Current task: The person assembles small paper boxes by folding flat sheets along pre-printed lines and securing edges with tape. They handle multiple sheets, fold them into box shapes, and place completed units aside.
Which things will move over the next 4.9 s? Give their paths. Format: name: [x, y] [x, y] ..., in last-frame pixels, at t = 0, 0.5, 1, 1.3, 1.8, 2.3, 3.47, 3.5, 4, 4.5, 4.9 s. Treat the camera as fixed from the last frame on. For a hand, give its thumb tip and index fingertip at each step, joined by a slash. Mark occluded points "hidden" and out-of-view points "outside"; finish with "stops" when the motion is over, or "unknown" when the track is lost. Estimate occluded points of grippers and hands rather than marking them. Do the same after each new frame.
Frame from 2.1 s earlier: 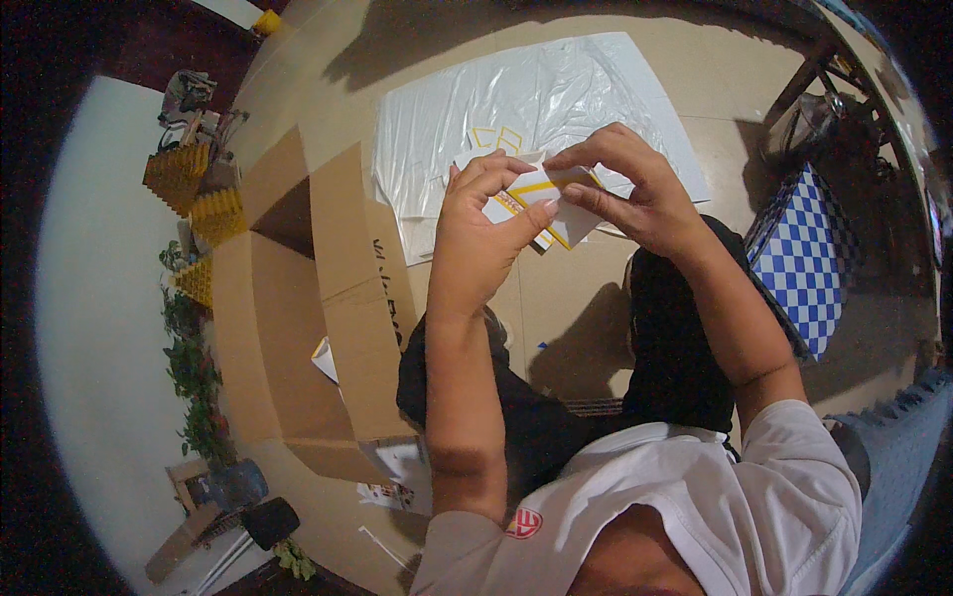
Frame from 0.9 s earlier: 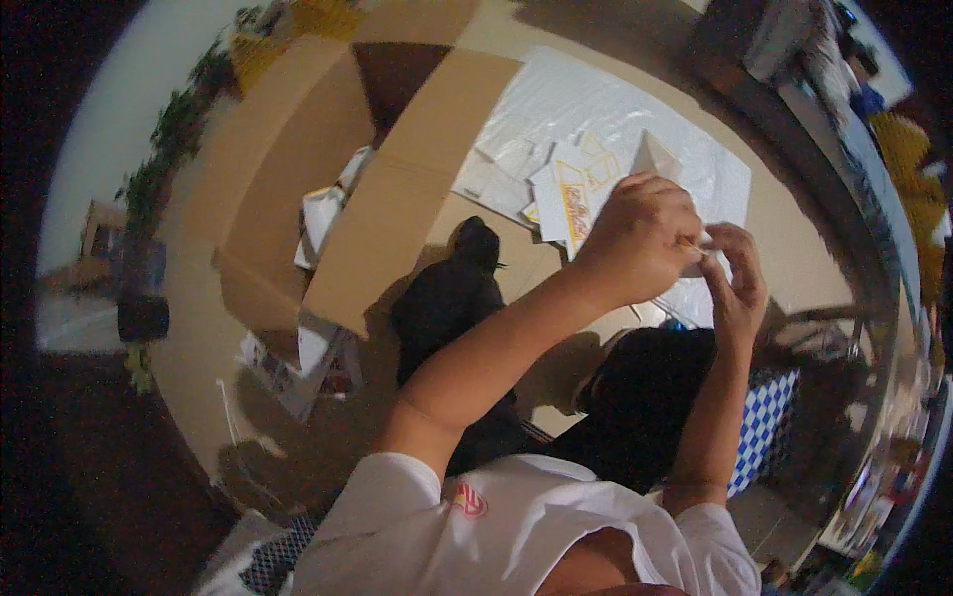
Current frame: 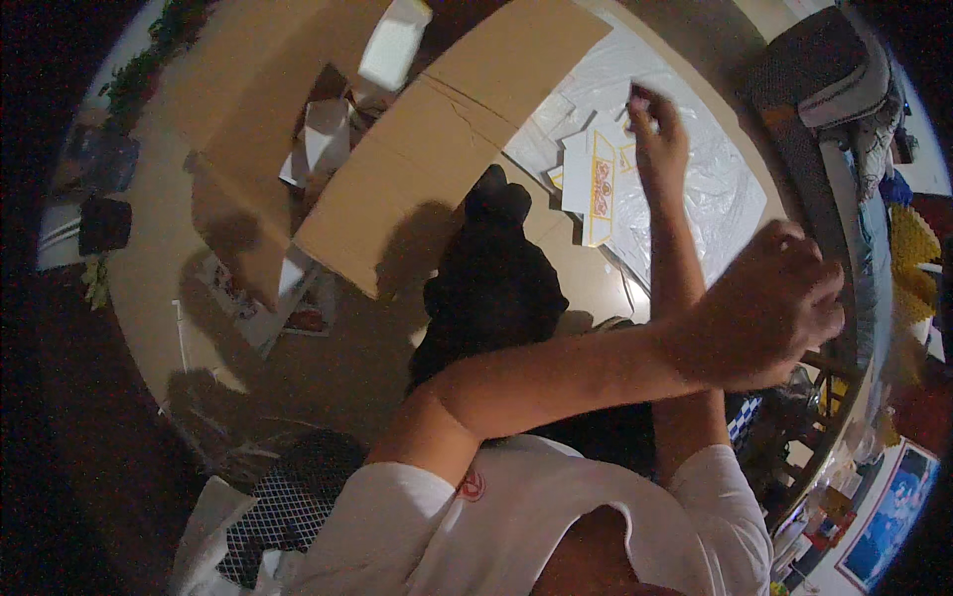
white paper box sheet with yellow lines and orange print: [597, 188] [596, 178] [598, 182] [593, 185] [587, 194] [592, 188] [766, 237] [773, 240] [759, 242] [747, 247] [756, 246]
left hand: [812, 345]/[811, 331] [775, 379]/[780, 343] [773, 380]/[777, 342] [766, 389]/[770, 354] [761, 390]/[765, 351] [747, 396]/[759, 361] [751, 230]/[733, 152] [745, 211]/[727, 133] [814, 228]/[803, 184] [807, 238]/[798, 224] [765, 259]/[734, 253]
right hand: [628, 110]/[635, 96] [559, 221]/[585, 202] [577, 213]/[580, 211] [575, 224]/[582, 211] [577, 239]/[599, 226] [599, 234]/[603, 234] [818, 279]/[808, 253] [821, 276]/[814, 252] [820, 249]/[798, 225] [808, 245]/[786, 225] [821, 254]/[805, 239]

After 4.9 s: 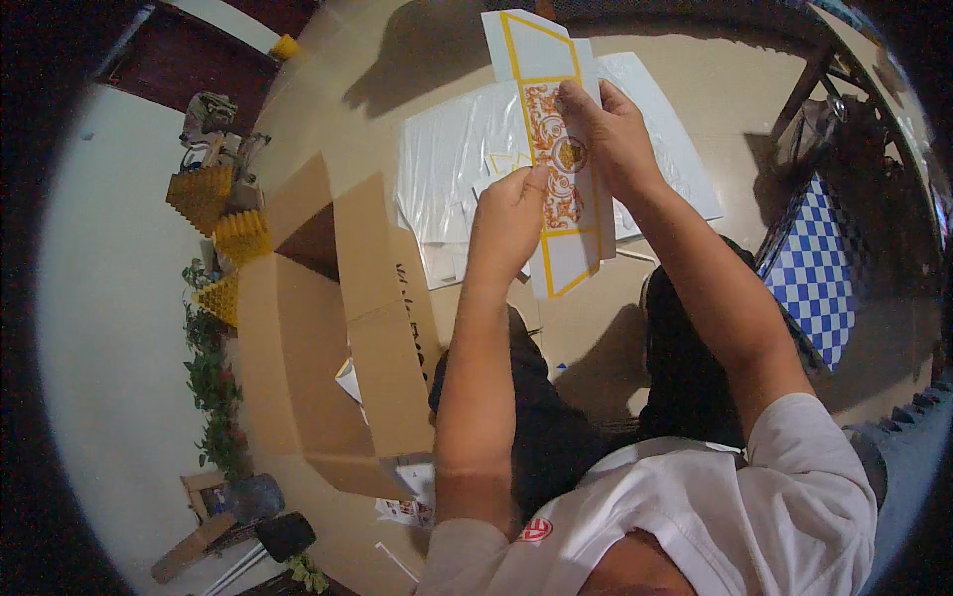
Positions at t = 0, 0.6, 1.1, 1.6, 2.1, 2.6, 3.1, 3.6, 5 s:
white paper box sheet with yellow lines and orange print: [558, 155] [511, 134] [502, 128] [466, 195] [536, 224] [538, 239] [536, 245] [545, 249] [544, 223]
left hand: [548, 167]/[546, 190] [427, 150]/[471, 123] [487, 144]/[504, 124] [404, 155]/[417, 152] [482, 156]/[442, 127] [484, 152]/[503, 148] [470, 153]/[460, 144] [498, 159]/[471, 151] [495, 163]/[471, 144]
right hand: [570, 84]/[563, 93] [529, 136]/[530, 154] [521, 149]/[525, 153] [508, 218]/[517, 203] [520, 146]/[521, 142] [511, 160]/[518, 167] [529, 143]/[527, 144] [520, 162]/[508, 136] [538, 139]/[536, 154]

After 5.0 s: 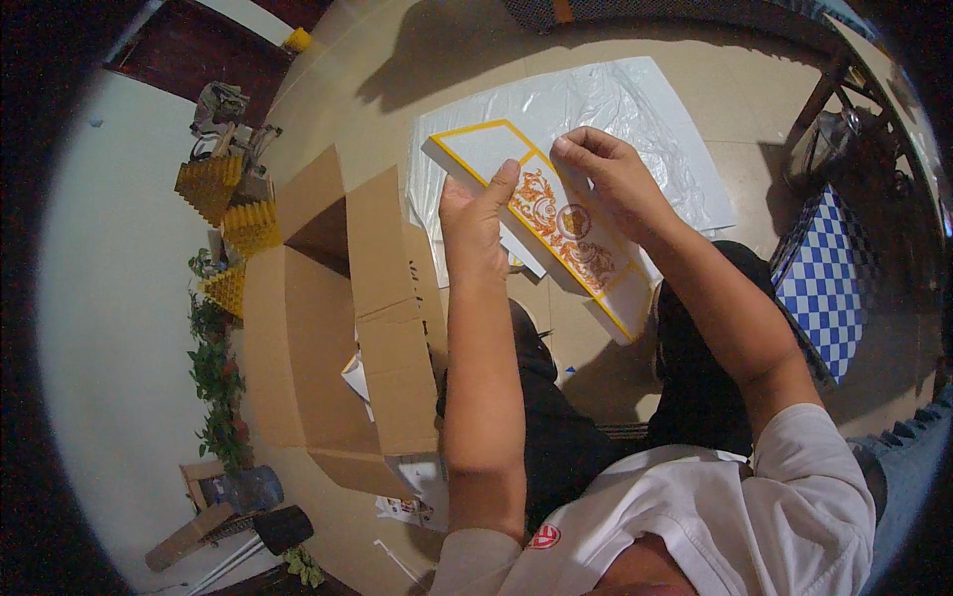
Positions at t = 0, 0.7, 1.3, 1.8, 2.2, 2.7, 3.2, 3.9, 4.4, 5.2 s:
white paper box sheet with yellow lines and orange print: [564, 226] [577, 245] [596, 256] [565, 268] [525, 309] [531, 334] [533, 342] [487, 316] [507, 295] [554, 204]
left hand: [517, 164]/[492, 144] [543, 173]/[517, 146] [553, 205]/[549, 157] [498, 247]/[484, 233] [455, 303]/[438, 297] [483, 355]/[476, 299] [510, 363]/[498, 324] [502, 336]/[490, 323] [506, 283]/[482, 244] [544, 187]/[536, 181]
right hand: [561, 142]/[557, 156] [567, 137]/[544, 155] [552, 165]/[533, 186] [541, 217]/[534, 244] [524, 269]/[531, 279] [520, 296]/[531, 308] [519, 316]/[524, 320] [533, 309]/[526, 296] [543, 238]/[532, 207] [567, 170]/[566, 161]

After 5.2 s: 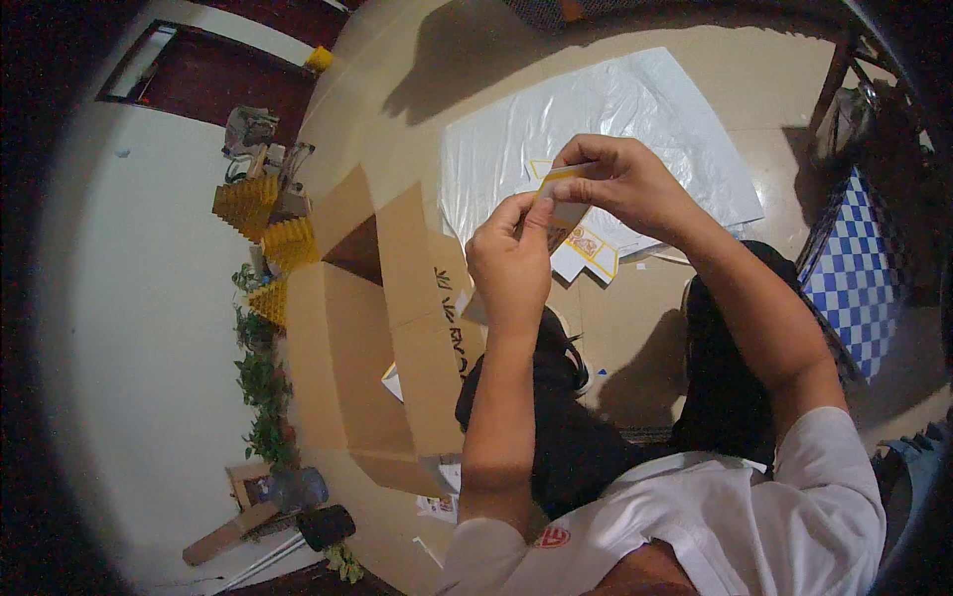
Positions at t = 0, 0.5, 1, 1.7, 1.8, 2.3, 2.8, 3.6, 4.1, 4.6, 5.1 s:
white paper box sheet with yellow lines and orange print: [554, 221] [555, 273] [550, 274] [560, 276] [561, 291] [566, 294] [574, 260] [559, 259] [562, 257] [559, 245] [563, 243]
left hand: [543, 205]/[537, 198] [557, 204]/[541, 181] [551, 209]/[516, 182] [542, 198]/[537, 197] [535, 200]/[532, 197] [500, 195]/[499, 194] [554, 214]/[541, 195] [545, 202]/[503, 187] [537, 204]/[511, 189] [514, 205]/[494, 196] [496, 216]/[487, 202]
right hand: [560, 187]/[561, 177] [568, 171]/[560, 165] [566, 193]/[554, 177] [576, 168]/[579, 165] [575, 166]/[579, 167] [570, 180]/[566, 182] [590, 142]/[583, 146] [565, 211]/[548, 172] [574, 207]/[556, 184] [583, 155]/[566, 146] [576, 158]/[564, 126]

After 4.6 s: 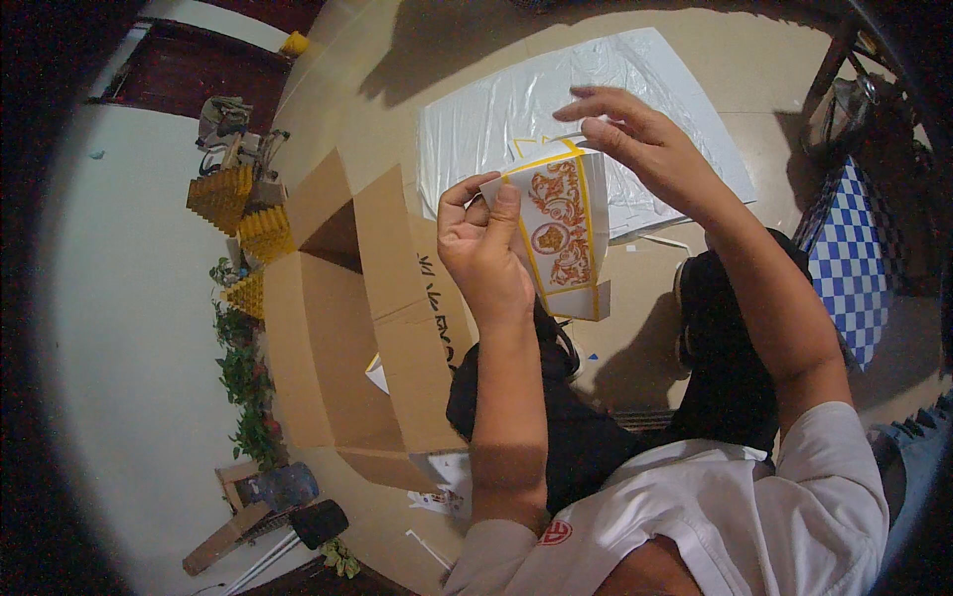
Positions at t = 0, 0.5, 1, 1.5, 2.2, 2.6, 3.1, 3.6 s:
white paper box sheet with yellow lines and orange print: [560, 231] [566, 229] [580, 242] [570, 221] [597, 244] [610, 254] [618, 261] [613, 247]
left hand: [510, 187]/[487, 177] [491, 199]/[480, 184] [534, 191]/[513, 184] [535, 191]/[534, 176] [570, 212]/[577, 211] [581, 218]/[579, 222] [579, 225]/[583, 230] [577, 225]/[578, 236]
right hand: [588, 132]/[567, 123] [582, 135]/[565, 100] [574, 200]/[553, 154] [574, 195]/[555, 172] [582, 221]/[540, 164] [587, 230]/[554, 176] [588, 241]/[559, 198] [584, 230]/[582, 209]

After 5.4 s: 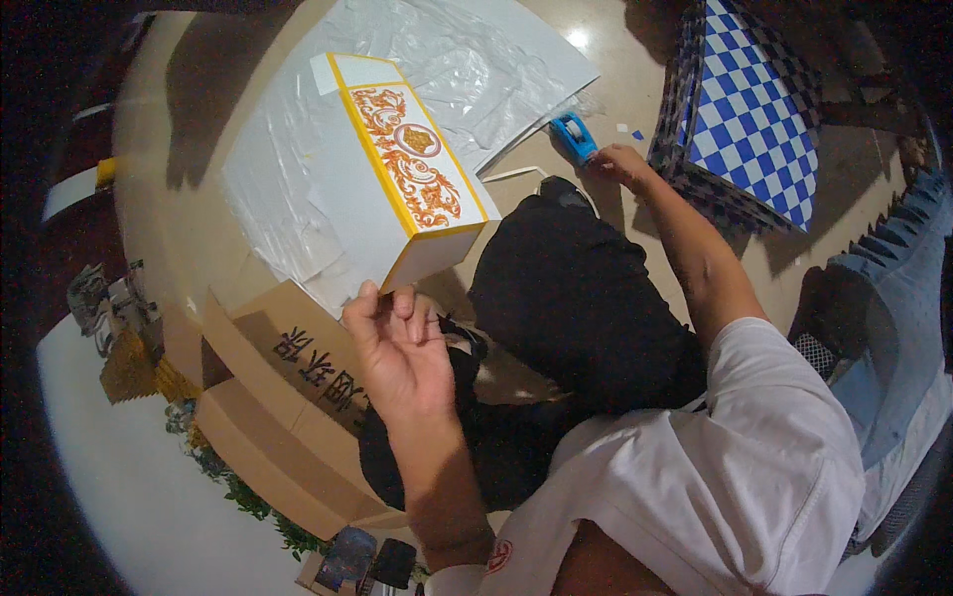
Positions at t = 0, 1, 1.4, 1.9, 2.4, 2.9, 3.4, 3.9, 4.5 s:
white paper box sheet with yellow lines and orange print: [399, 167] [293, 201] [223, 217] [179, 260] [199, 287] [319, 227] [358, 378] [372, 361] [371, 400]
left hand: [364, 288]/[370, 294] [332, 278]/[350, 274] [319, 301]/[330, 287] [305, 368]/[311, 343] [293, 356]/[314, 359] [346, 354]/[348, 348] [300, 355]/[295, 326] [312, 344]/[306, 323] [297, 364]/[280, 334]
right hand: [595, 154]/[595, 156] [504, 124]/[494, 88] [330, 294]/[302, 165] [302, 332]/[289, 213] [338, 318]/[292, 212] [200, 119]/[271, 32] [253, 321]/[244, 179] [273, 249]/[277, 167] [278, 365]/[254, 337]

